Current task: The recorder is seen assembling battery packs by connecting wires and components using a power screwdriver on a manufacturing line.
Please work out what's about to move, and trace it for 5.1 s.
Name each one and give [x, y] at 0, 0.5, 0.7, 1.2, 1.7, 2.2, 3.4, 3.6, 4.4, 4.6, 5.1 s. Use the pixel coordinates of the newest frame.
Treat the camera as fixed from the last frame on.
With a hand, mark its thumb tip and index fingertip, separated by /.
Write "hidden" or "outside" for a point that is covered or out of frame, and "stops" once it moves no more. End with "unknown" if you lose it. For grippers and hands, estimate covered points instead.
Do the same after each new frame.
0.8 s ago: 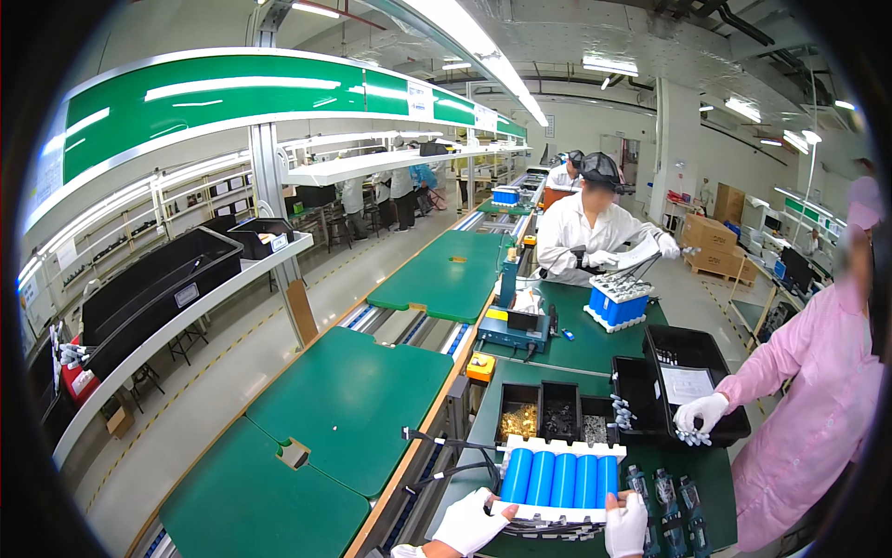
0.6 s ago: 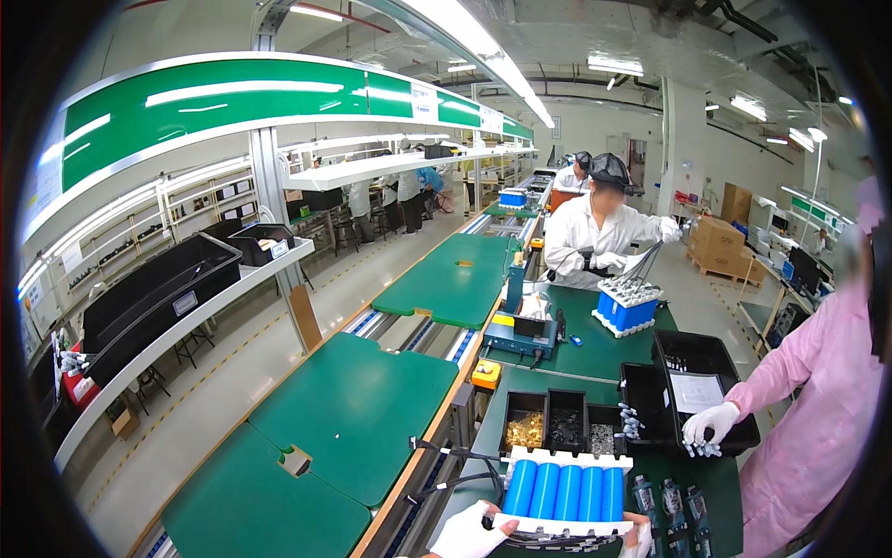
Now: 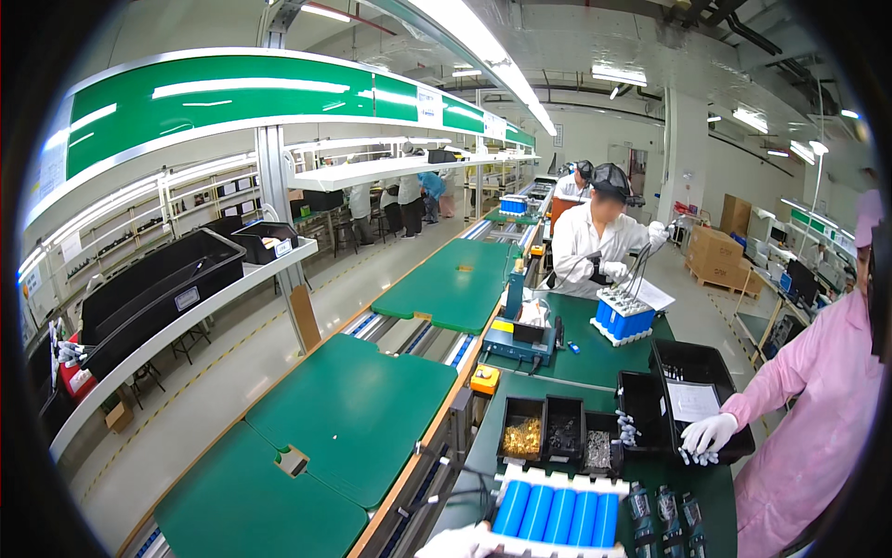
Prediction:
blue battery pack with white frame and cables: [557, 519] [550, 518] [556, 519] outside hidden hidden hidden hidden hidden hidden hidden
white paper sheet in plastic sleeve: [693, 402] [693, 402] [693, 402] [693, 402] [693, 402] [693, 402] [693, 402] [690, 401] [789, 460] hidden hidden
left hand: [492, 547]/[488, 543] [489, 527]/[486, 527] [510, 494]/[497, 499] outside unknown
right hand: outside/[601, 553] [600, 551]/[600, 553] [622, 507]/[617, 516] outside unknown

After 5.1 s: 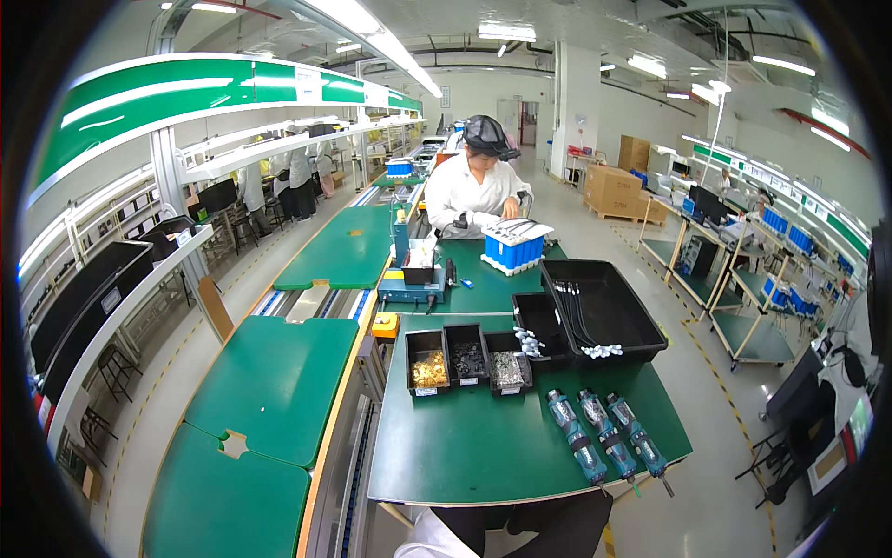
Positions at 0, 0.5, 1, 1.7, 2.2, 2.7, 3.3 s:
right hand: [693, 521]/[695, 519] [692, 552]/[697, 546] [672, 556]/[676, 545] [458, 416]/[453, 430] [455, 403]/[454, 420] [459, 390]/[457, 408] [473, 387]/[471, 400]

